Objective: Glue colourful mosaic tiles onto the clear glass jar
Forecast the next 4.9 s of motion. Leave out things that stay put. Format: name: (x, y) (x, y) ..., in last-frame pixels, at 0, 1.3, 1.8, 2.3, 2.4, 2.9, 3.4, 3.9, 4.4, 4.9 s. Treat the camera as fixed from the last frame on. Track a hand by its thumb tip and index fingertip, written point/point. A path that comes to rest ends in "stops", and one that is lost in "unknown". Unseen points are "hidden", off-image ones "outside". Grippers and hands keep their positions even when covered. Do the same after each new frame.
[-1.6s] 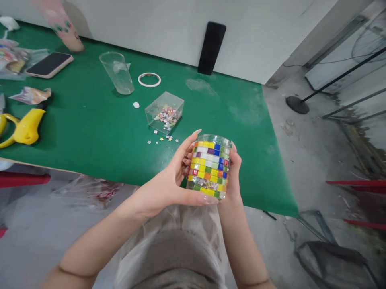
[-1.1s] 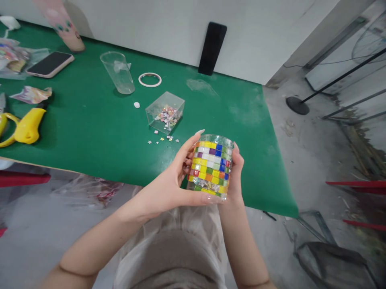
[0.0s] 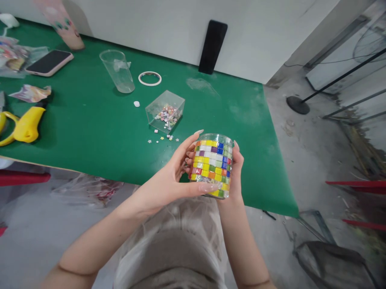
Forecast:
glass jar with mosaic tiles: (212, 165) (195, 139) (200, 136) (206, 130) stops
right hand: (232, 144)/(208, 142) (185, 151)/(203, 125) (190, 147)/(207, 121) (230, 132)/(241, 112) (256, 126)/(247, 114) (256, 131)/(238, 137) (243, 140)/(230, 148) (228, 139)/(220, 145) (209, 145)/(203, 149) (189, 150)/(172, 163)

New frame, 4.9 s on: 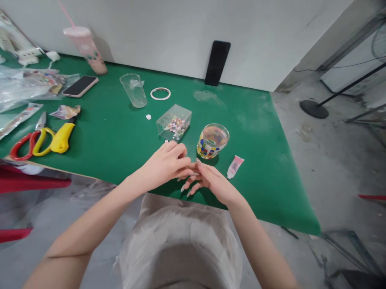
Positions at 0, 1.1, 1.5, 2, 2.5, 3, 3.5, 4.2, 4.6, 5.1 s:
pink glue tube: (235, 166) (235, 166) (235, 166) (227, 164) (246, 159) hidden hidden hidden hidden hidden
left hand: (192, 170)/(181, 169) (201, 156)/(194, 177) (209, 162)/(202, 187) (209, 163)/(207, 187) (208, 164)/(207, 189) (205, 167)/(208, 192) (210, 167)/(212, 194) (207, 166)/(208, 194) (208, 165)/(210, 193) (211, 166)/(215, 193)
right hand: (196, 160)/(180, 172) (229, 159)/(204, 182) (231, 164)/(243, 182) (219, 165)/(227, 179) (251, 173)/(239, 177) (227, 163)/(225, 170) (224, 164)/(224, 174) (236, 164)/(227, 165) (231, 168)/(235, 176) (228, 170)/(236, 181)

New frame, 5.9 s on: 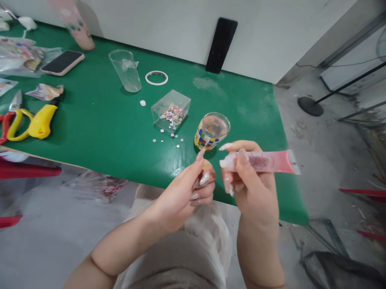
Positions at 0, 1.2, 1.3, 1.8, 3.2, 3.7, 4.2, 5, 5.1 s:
pink glue tube: (261, 162) (232, 162) (234, 161) (231, 163) (239, 160) (240, 164) (240, 162) (246, 169) (246, 169)
small yellow star tile: (206, 167) (186, 160) (184, 160) (182, 160) (181, 159) (183, 160) (188, 164) (204, 172) (204, 172)
left hand: (201, 153)/(203, 181) (186, 147)/(184, 174) (185, 149)/(182, 174) (183, 148)/(181, 173) (180, 148)/(178, 174) (182, 149)/(180, 174) (188, 151)/(185, 178) (204, 161)/(200, 189) (204, 159)/(201, 188)
right hand: (242, 153)/(230, 154) (240, 144)/(206, 157) (236, 145)/(207, 156) (235, 148)/(204, 156) (269, 145)/(212, 149) (238, 149)/(213, 156) (220, 154)/(215, 159) (224, 156)/(219, 146) (225, 156)/(219, 146)

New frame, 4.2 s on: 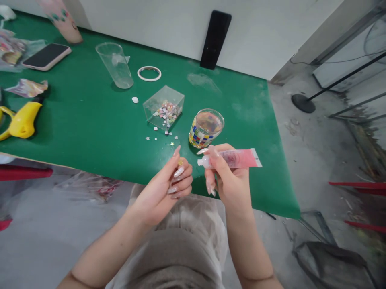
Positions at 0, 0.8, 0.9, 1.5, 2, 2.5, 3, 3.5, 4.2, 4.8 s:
glass jar with mosaic tiles: (206, 128) (206, 128) (206, 128) (206, 128) (206, 128) (206, 128) (206, 128) (206, 128) (206, 131) (226, 145)
pink glue tube: (230, 159) (235, 166) (235, 165) (235, 167) (235, 169) (240, 178) (254, 170) (220, 157) (218, 167) hidden
small yellow star tile: (180, 162) (196, 169) (197, 169) (198, 170) (198, 172) (197, 170) (197, 172) (192, 173) (196, 174) (199, 175)
left hand: (180, 149)/(177, 176) (197, 158)/(193, 187) (196, 157)/(193, 186) (196, 154)/(195, 186) (197, 156)/(198, 185) (197, 156)/(193, 185) (194, 156)/(192, 189) (189, 157)/(186, 190) (170, 148)/(170, 168) (207, 175)/(192, 182)
right hand: (212, 151)/(207, 156) (216, 153)/(211, 143) (217, 153)/(211, 143) (214, 154)/(210, 145) (214, 156)/(210, 148) (215, 159)/(212, 148) (234, 153)/(233, 141) (213, 155)/(230, 141) (200, 135)/(216, 119) (255, 134)/(210, 119)

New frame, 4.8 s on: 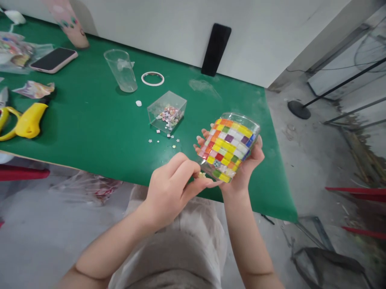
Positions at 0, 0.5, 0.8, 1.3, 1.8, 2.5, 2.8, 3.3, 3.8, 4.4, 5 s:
glass jar with mosaic tiles: (228, 148) (230, 154) (231, 155) (232, 156) (232, 156) (232, 156) (230, 159) (229, 161) (227, 162) (225, 160) (229, 161)
small yellow star tile: (203, 176) (206, 180) (205, 179) (203, 178) (201, 177) (198, 176) (208, 186) (211, 184) (211, 182) hidden hidden
left hand: (210, 176)/(196, 183) (217, 185)/(198, 188) (217, 187)/(198, 188) (213, 182)/(194, 185) (219, 187)/(198, 188) (208, 177)/(189, 186) (224, 198)/(198, 190) (225, 199)/(196, 190) (227, 196)/(198, 187) (211, 174)/(200, 188) (216, 175)/(200, 187)
right hand: (255, 138)/(212, 124) (259, 145)/(213, 126) (258, 150)/(214, 124) (259, 145)/(217, 124) (261, 150)/(215, 126) (272, 147)/(231, 130) (268, 152)/(226, 134) (264, 149)/(224, 137) (253, 150)/(225, 140) (251, 150)/(228, 143) (260, 151)/(229, 139)

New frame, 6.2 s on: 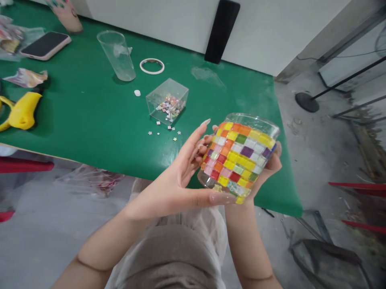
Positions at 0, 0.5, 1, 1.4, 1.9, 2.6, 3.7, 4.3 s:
glass jar with mosaic tiles: (238, 158) (239, 160) (237, 160) (234, 158) (234, 157) (231, 154) (224, 126) (203, 124)
small pale pink square tile: (158, 123) (158, 123) (158, 123) (158, 123) (158, 123) (158, 123) (155, 121) (182, 142)
left hand: (229, 187)/(226, 130) (229, 199)/(206, 121) (226, 196)/(210, 122) (224, 188)/(211, 125) (222, 184)/(207, 122) (168, 132)/(185, 123) (153, 124)/(155, 122) (175, 144)/(178, 141)

